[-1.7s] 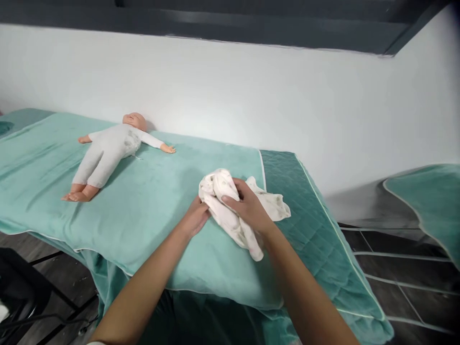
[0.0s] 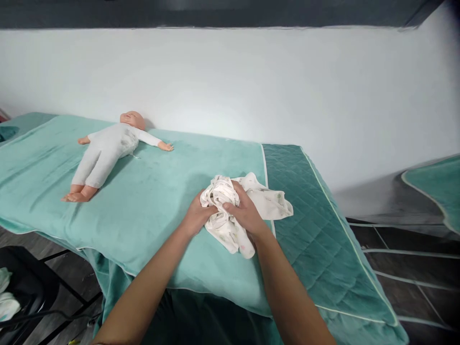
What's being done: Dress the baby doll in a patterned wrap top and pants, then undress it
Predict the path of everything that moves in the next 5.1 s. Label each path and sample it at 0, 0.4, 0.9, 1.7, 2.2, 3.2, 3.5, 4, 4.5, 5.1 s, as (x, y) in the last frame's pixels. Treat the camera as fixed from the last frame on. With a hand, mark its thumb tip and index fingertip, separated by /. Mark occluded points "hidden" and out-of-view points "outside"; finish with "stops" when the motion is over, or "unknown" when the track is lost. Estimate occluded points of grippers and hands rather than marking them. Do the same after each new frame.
white patterned baby wrap top: (230, 213) (224, 206) (217, 204) (216, 206) (195, 209) (226, 219) (220, 204) (227, 190) (214, 221) (203, 212)
white patterned baby pants: (241, 233) (264, 219) (307, 226) (298, 217) (301, 220) stops
left hand: (224, 207)/(220, 193) (205, 190)/(205, 184) (192, 186)/(202, 183) (193, 181)/(194, 179) (195, 178)/(206, 171) (228, 193)/(229, 152) (194, 171)/(216, 153) (155, 166)/(165, 150) (164, 172)/(160, 171) (189, 187)/(184, 176)
right hand: (221, 201)/(221, 183) (257, 207)/(270, 193) (307, 204)/(326, 191) (283, 194)/(300, 179) (212, 170)/(211, 173) (244, 161)/(218, 149) (253, 163)/(233, 153) (306, 181)/(284, 164) (275, 186)/(269, 178) (213, 192)/(227, 182)

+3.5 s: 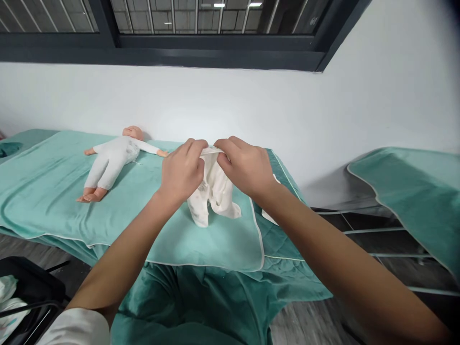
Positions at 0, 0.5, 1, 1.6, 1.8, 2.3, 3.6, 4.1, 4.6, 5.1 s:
white patterned baby wrap top: (212, 186) (216, 178) (208, 206) (199, 205) (199, 199) (197, 186) (190, 181) (193, 180) (196, 181) (197, 183)
left hand: (194, 161)/(207, 149) (168, 161)/(174, 150) (169, 170)/(165, 170) (187, 184)/(182, 176) (185, 181)/(179, 170) (185, 169)/(180, 159) (155, 183)/(151, 176) (150, 175)/(150, 171) (142, 171)/(140, 164) (150, 173)/(152, 170)
right hand: (228, 154)/(217, 150) (262, 165)/(251, 157) (249, 174)/(245, 170) (207, 187)/(217, 179) (209, 184)/(219, 172) (206, 172)/(216, 162) (196, 196)/(203, 186) (182, 190)/(186, 182) (174, 180)/(180, 171) (168, 210)/(169, 194)

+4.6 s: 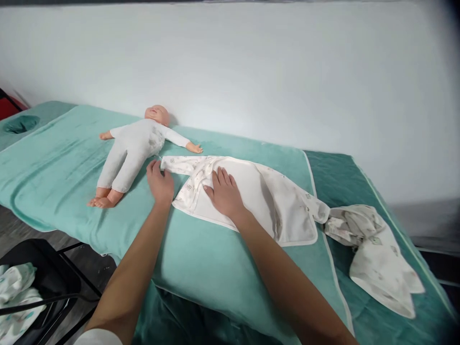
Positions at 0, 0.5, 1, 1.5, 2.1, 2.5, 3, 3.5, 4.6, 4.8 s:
left hand: (165, 170)/(163, 159) (175, 173)/(178, 168) (174, 173)/(178, 168) (173, 172)/(175, 167) (196, 209)/(193, 198) (192, 209)/(195, 205) (173, 195)/(174, 194) (187, 200)/(190, 195) (197, 203)/(204, 197) (193, 202)/(199, 197)
right hand: (206, 187)/(214, 173) (200, 239)/(202, 211) (312, 199)/(320, 198) (304, 195)/(305, 185) (205, 167)/(210, 160) (220, 167)/(219, 162) (211, 163)/(212, 155) (203, 171)/(202, 156) (203, 174)/(201, 176) (203, 183)/(201, 175)

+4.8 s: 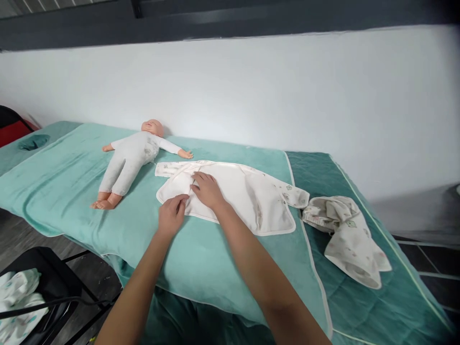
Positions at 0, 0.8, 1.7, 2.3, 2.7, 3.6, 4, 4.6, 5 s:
baby doll with white cloth body: (135, 150) (135, 150) (135, 150) (135, 150) (135, 150) (139, 153) (178, 156) (225, 179) (224, 182)
white patterned baby wrap top: (229, 194) (229, 192) (220, 195) (220, 195) (220, 195) (220, 195) (220, 195) (220, 195) (211, 195)
left hand: (183, 201)/(189, 197) (197, 175)/(197, 166) (192, 205)/(193, 192) (173, 239)/(178, 221) (149, 228)/(152, 210) (124, 154)/(135, 161) (160, 161)/(170, 161) (207, 179)/(213, 185) (201, 179)/(204, 186)
right hand: (193, 185)/(191, 178) (195, 194)/(194, 183) (206, 217)/(212, 201) (194, 266)/(197, 240) (170, 244)/(172, 218) (149, 133)/(162, 133) (183, 126)/(198, 126) (231, 148)/(239, 146) (193, 164)/(196, 158)

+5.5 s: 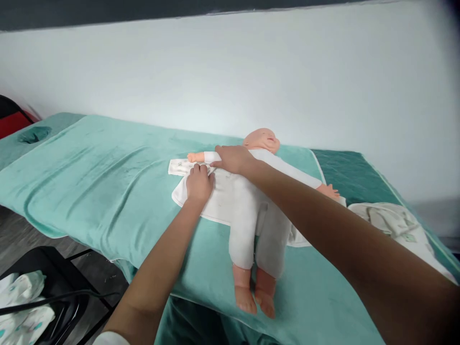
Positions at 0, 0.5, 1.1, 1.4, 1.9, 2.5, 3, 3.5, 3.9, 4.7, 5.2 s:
baby doll with white cloth body: (259, 187) (271, 191) (272, 191) (271, 189) (268, 188) (271, 186) (250, 179) (249, 185) (246, 185) (246, 185) (236, 182)
white patterned baby wrap top: (226, 197) (229, 199) (228, 200) (228, 201) (228, 196) (224, 195) (277, 210) (289, 210) (235, 184) (282, 207) (277, 209)
left hand: (211, 174)/(208, 171) (197, 166)/(198, 168) (198, 163)/(199, 169) (211, 169)/(211, 173) (200, 167)/(198, 166) (202, 168)/(200, 170) (233, 153)/(229, 160) (280, 179)/(275, 182) (231, 226)/(231, 216) (258, 179)/(255, 165) (305, 182)/(302, 179)
right hand: (210, 165)/(218, 158) (216, 168)/(222, 165) (217, 172)/(223, 169) (211, 167)/(221, 165) (263, 161)/(263, 154) (299, 180)/(296, 174) (281, 183)/(281, 170) (275, 188)/(276, 171) (277, 189)/(276, 172) (296, 186)/(287, 180) (321, 189)/(325, 179)

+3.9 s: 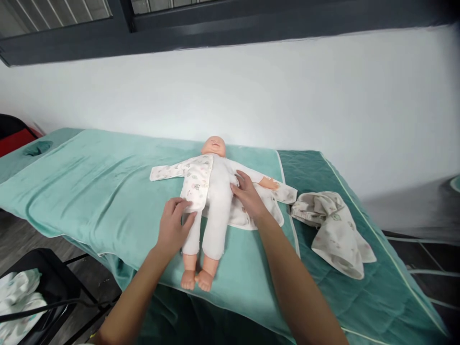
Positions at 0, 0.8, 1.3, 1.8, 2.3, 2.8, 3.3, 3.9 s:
baby doll with white cloth body: (210, 182) (210, 182) (208, 181) (204, 180) (202, 180) (201, 181) (200, 180) (206, 182)
white patterned baby wrap top: (201, 182) (238, 198) (242, 203) (241, 203) (239, 202) (246, 195) (243, 195) (240, 194)
left hand: (192, 215)/(192, 206) (214, 176)/(214, 166) (257, 178)/(258, 176) (247, 171)/(254, 170) (243, 171)/(251, 169) (244, 173)/(246, 173) (255, 179)/(244, 175) (242, 165)/(246, 165)
right hand: (230, 184)/(235, 170) (245, 181)/(243, 177) (274, 183)/(278, 175) (263, 184)/(263, 188) (263, 182)/(265, 184) (298, 168)/(300, 178) unknown

